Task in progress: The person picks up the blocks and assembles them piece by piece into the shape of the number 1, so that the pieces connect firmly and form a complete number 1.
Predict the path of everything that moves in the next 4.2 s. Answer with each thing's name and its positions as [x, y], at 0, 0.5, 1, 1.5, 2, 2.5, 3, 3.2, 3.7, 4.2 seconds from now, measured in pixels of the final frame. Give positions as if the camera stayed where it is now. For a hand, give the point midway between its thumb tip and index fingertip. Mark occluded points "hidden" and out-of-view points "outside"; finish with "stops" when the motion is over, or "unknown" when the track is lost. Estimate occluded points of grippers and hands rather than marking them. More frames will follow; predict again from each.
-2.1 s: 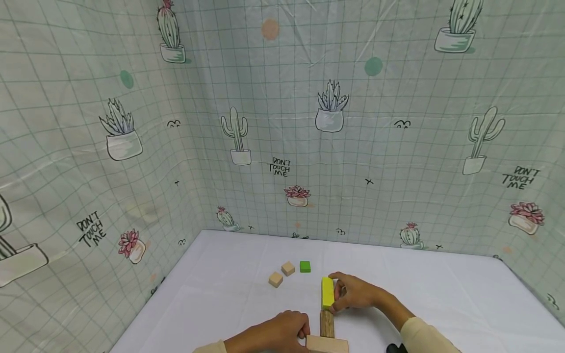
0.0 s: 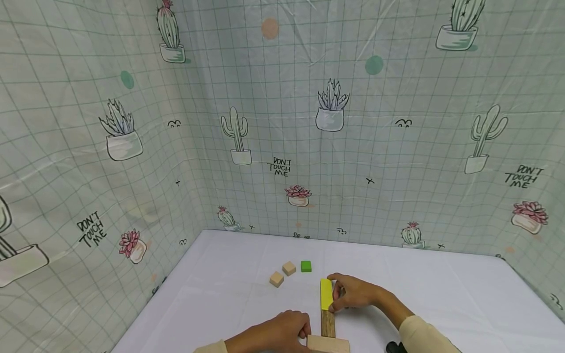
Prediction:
right hand: [329, 290] [329, 290] [329, 290] [329, 290] [329, 290] [329, 288] [330, 285] [330, 281] [324, 271] [322, 267]

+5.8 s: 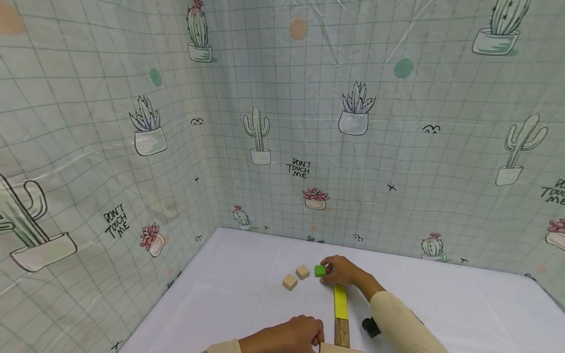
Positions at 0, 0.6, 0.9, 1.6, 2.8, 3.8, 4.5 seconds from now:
green cube: [320, 271] [320, 271] [321, 271] [325, 271] [340, 274] [344, 279] [346, 280]
right hand: [323, 271] [324, 272] [324, 272] [329, 272] [342, 276] [347, 280] [348, 281]

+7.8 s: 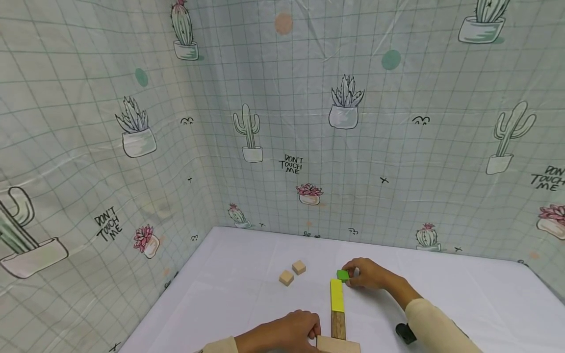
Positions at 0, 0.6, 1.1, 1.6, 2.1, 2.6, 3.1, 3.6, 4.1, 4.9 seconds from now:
left hand: [321, 343] [320, 343] [317, 338] [311, 304] [302, 278] [297, 266] stops

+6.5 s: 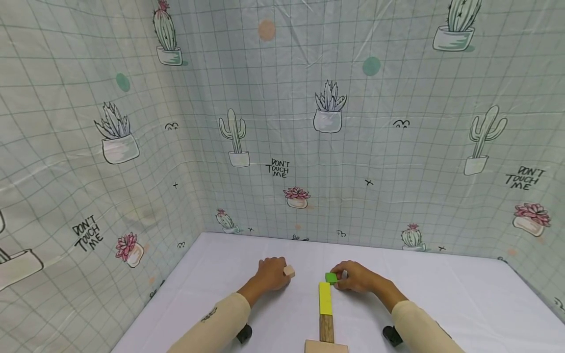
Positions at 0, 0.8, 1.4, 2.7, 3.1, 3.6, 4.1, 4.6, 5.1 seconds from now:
plain wooden cube: [289, 271] [296, 273] [302, 274] [310, 276] [311, 276] [312, 277] [314, 276] stops
left hand: [290, 271] [297, 273] [302, 274] [310, 277] [312, 277] [313, 278] stops

